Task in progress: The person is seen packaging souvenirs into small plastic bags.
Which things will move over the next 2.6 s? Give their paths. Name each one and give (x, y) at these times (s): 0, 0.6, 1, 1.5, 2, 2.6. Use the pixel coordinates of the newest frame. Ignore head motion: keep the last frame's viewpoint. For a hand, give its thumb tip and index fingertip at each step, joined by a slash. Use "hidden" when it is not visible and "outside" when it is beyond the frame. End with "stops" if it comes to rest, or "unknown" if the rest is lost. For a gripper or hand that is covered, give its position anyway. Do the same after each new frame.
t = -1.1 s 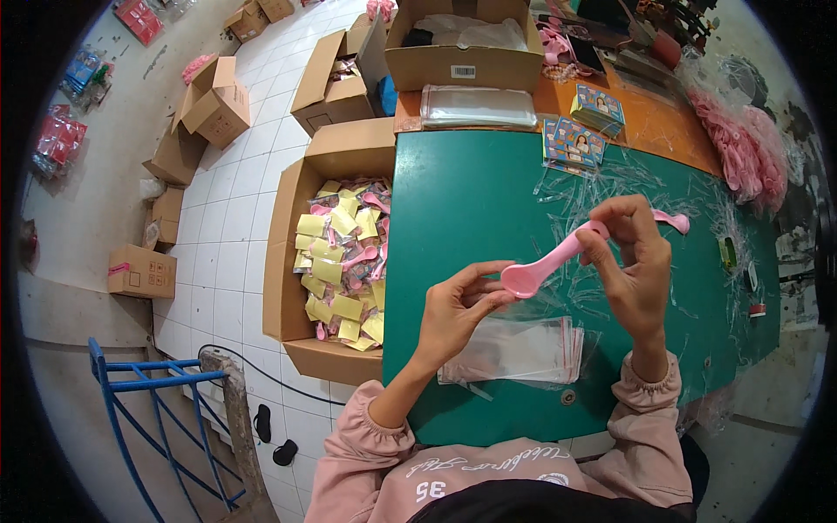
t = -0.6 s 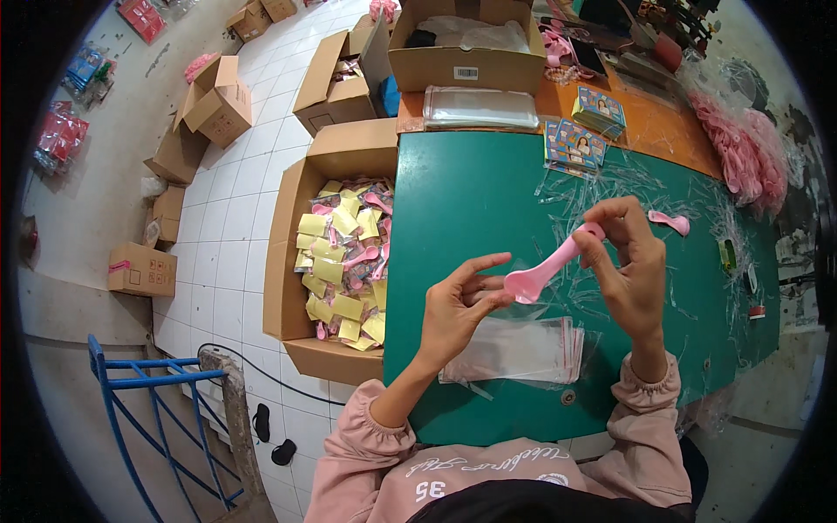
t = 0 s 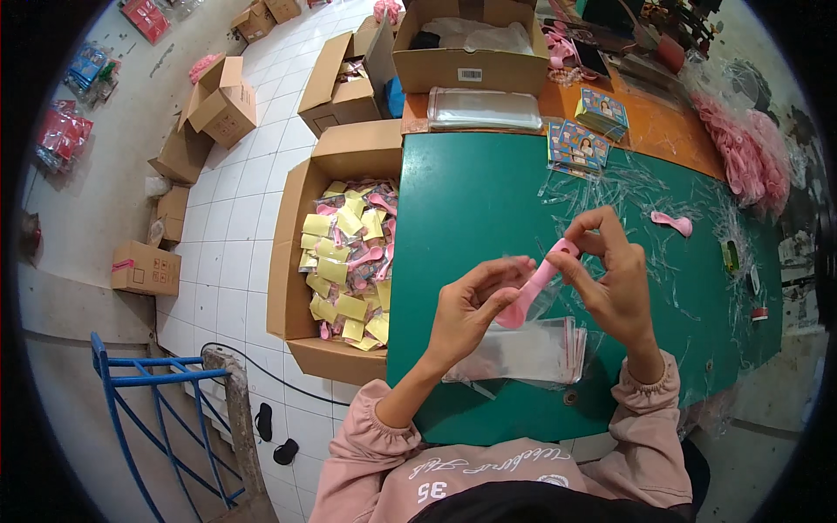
pink plastic spoon: (536, 284) (501, 306) (496, 382) (489, 336) (518, 347) (511, 324)
small clear plastic bag: (504, 318) (493, 309) (507, 358) (494, 323) (524, 313) (508, 312)
colorful picture card: (588, 148) (588, 148) (588, 150) (567, 276) (540, 325) (514, 306)
left hand: (515, 284)/(521, 256) (485, 249)/(511, 259) (494, 355)/(517, 360) (496, 288)/(517, 295) (536, 321)/(542, 281) (472, 324)/(469, 270)
right hand: (553, 250)/(574, 231) (542, 284)/(525, 258) (595, 142)/(608, 139) (601, 265)/(596, 250) (557, 326)/(560, 313) (550, 302)/(558, 291)

